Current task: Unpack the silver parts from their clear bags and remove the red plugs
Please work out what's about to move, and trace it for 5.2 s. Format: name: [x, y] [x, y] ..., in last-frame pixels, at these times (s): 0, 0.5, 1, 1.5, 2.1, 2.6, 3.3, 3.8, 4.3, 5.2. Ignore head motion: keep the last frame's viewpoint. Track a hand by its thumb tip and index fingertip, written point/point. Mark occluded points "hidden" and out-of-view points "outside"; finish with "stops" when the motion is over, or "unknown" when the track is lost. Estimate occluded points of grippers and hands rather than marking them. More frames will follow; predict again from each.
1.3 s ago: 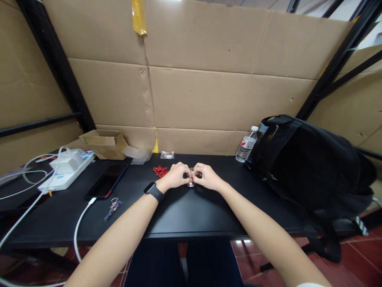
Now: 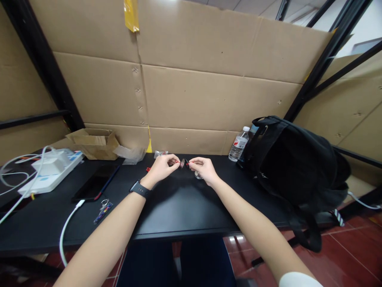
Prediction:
silver disc with red plug: [182, 163] [187, 166] [185, 165] [186, 165] [186, 167] [186, 168] [190, 166] [192, 163] [198, 159] [190, 181]
silver disc with red plug: [187, 163] [188, 167] [187, 165] [188, 165] [188, 167] [188, 168] [191, 166] [194, 163] [200, 158] [191, 180]
small clear plastic bag: hidden hidden hidden hidden hidden hidden [136, 155] [138, 149] [185, 168] [180, 176]
left hand: [179, 164]/[181, 166] [185, 167]/[186, 168] [184, 166]/[185, 167] [185, 167]/[185, 168] [185, 168]/[186, 169] [186, 170]/[187, 171] [128, 156]/[134, 151] [136, 148]/[135, 137] [183, 179]/[190, 175] [174, 190]/[183, 188]
right hand: [189, 164]/[189, 163] [190, 166]/[190, 165] [189, 168]/[188, 160] [189, 172]/[187, 161] [186, 176]/[186, 163] [186, 178]/[186, 163] [189, 174]/[187, 160] [191, 170]/[190, 157] [195, 163]/[196, 154] [188, 189]/[191, 184]

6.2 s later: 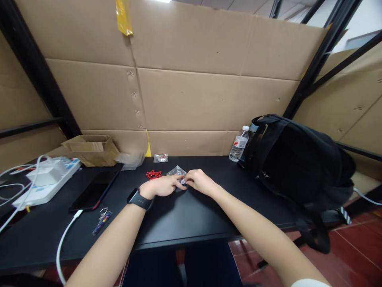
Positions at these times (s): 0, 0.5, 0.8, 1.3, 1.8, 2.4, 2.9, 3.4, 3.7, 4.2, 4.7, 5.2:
small clear plastic bag: [177, 175] [177, 174] [178, 174] [187, 179] [185, 176] [185, 177] [184, 172] [186, 177] [184, 177] [185, 174] [182, 173] [180, 168]
left hand: [173, 188]/[188, 190] [172, 189]/[185, 192] [172, 191]/[184, 195] [172, 185]/[179, 182] [178, 176]/[178, 177] [179, 178]/[179, 176] [176, 173]/[178, 164] [180, 176]/[181, 175] [182, 182]/[181, 178] [180, 177]/[177, 180] [179, 175]/[179, 175] [156, 165]/[159, 163]
right hand: [187, 182]/[185, 184] [184, 178]/[186, 173] [185, 178]/[184, 170] [187, 177]/[183, 172] [190, 177]/[191, 177] [190, 186]/[189, 178] [191, 172]/[192, 176] [192, 180]/[186, 175] [189, 178]/[185, 176] [190, 173]/[190, 170] [187, 179]/[182, 176] [187, 173]/[180, 172]

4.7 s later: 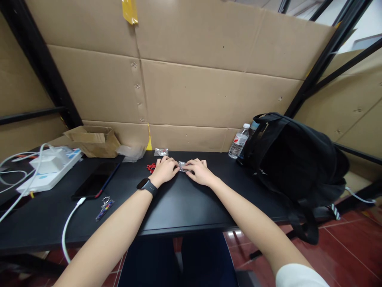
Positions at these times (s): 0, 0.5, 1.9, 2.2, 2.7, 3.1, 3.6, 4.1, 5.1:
small clear plastic bag: [182, 167] [180, 162] [175, 152] stops
silver disc: hidden hidden [199, 170] [199, 170] [187, 161] stops
left hand: [179, 169]/[178, 169] [156, 158]/[159, 157] [178, 163]/[178, 164] [184, 166]/[185, 166] [185, 161]/[186, 163] [184, 162]/[185, 164] [183, 162]/[184, 164] [185, 161]/[186, 163] [187, 163]/[186, 168]
right hand: [186, 173]/[182, 169] [186, 168]/[180, 166] [200, 175]/[195, 168] [201, 174]/[197, 168] [187, 168]/[187, 155] [186, 168]/[187, 156] [185, 169]/[189, 163] [185, 168]/[188, 162] [191, 163]/[190, 164]

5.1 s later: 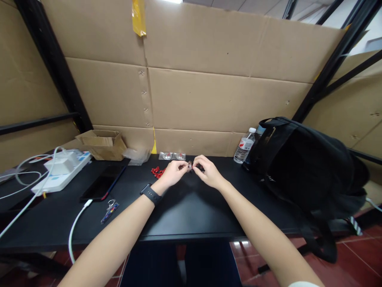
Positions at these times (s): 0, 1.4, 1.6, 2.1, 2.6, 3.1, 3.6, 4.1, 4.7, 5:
silver disc: [190, 167] [188, 177] stops
silver disc: hidden [201, 177] [201, 177] [203, 176] [204, 174] [193, 166] [193, 167] [193, 167] [196, 177] [195, 184]
small red plug: hidden hidden hidden hidden [179, 164] [189, 165] [190, 166] [191, 167] [193, 176] [194, 180]
left hand: [191, 167]/[190, 172] [175, 166]/[177, 165] [164, 164]/[164, 166] [168, 168]/[167, 171] [180, 165]/[180, 165] [189, 166]/[190, 167] [189, 167]/[190, 169] [190, 167]/[190, 169] [191, 171]/[192, 171] [193, 183]/[193, 181]
right hand: [195, 168]/[194, 169] [196, 175]/[194, 175] [200, 175]/[198, 173] [205, 181]/[202, 175] [204, 178]/[202, 170] [191, 174]/[192, 161] [191, 175]/[194, 167] [193, 171]/[192, 171] [198, 179]/[197, 180] [198, 181]/[196, 182]

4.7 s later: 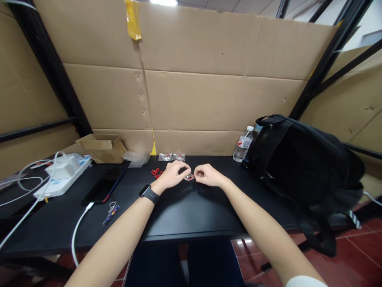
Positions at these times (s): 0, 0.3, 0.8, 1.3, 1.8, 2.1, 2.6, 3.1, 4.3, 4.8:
silver disc: [189, 177] [186, 178] [183, 186] [181, 183] [182, 183] [183, 181] [186, 165] [189, 166] [192, 167] [195, 165]
silver disc: [195, 176] [194, 183] [189, 180] [188, 180] [191, 183] [192, 183] [192, 165] [192, 166] [193, 167] [197, 165]
small red plug: hidden hidden hidden [182, 178] [182, 179] [182, 178] [183, 165] [186, 166] [188, 166] [190, 164]
small red plug: [193, 175] [194, 179] [187, 177] [188, 176] [193, 179] [194, 180] [194, 165] [194, 166] [197, 166] [199, 164]
left hand: [190, 171]/[191, 171] [192, 183]/[193, 180] [185, 184]/[184, 185] [179, 178]/[180, 181] [182, 179]/[183, 183] [182, 177]/[182, 180] [184, 166]/[185, 167] [188, 166]/[188, 167] [144, 158]/[140, 151] [139, 153]/[135, 144]
right hand: [198, 179]/[196, 180] [197, 181]/[195, 182] [190, 182]/[189, 183] [190, 177]/[187, 180] [194, 179]/[191, 182] [195, 180]/[192, 184] [195, 165]/[194, 166] [192, 165]/[192, 165] [191, 169]/[191, 161] [193, 167]/[193, 159]

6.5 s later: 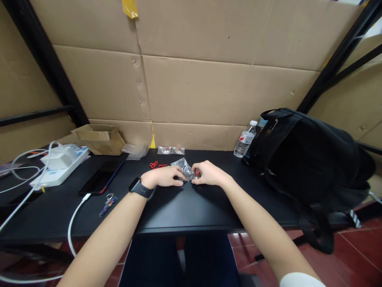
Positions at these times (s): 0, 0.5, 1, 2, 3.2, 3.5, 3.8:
silver disc: [196, 173] [193, 174] [186, 178] [185, 174] hidden hidden hidden
silver disc: [197, 172] [194, 173] [186, 177] [186, 173] hidden hidden hidden
small red plug: [198, 171] [195, 172] [189, 174] [187, 171] hidden hidden hidden
right hand: [194, 182]/[192, 174] [189, 184]/[192, 176] [189, 181]/[187, 176] [188, 176]/[190, 174] [190, 173]/[192, 170] [193, 178]/[194, 176] [191, 172]/[192, 169]

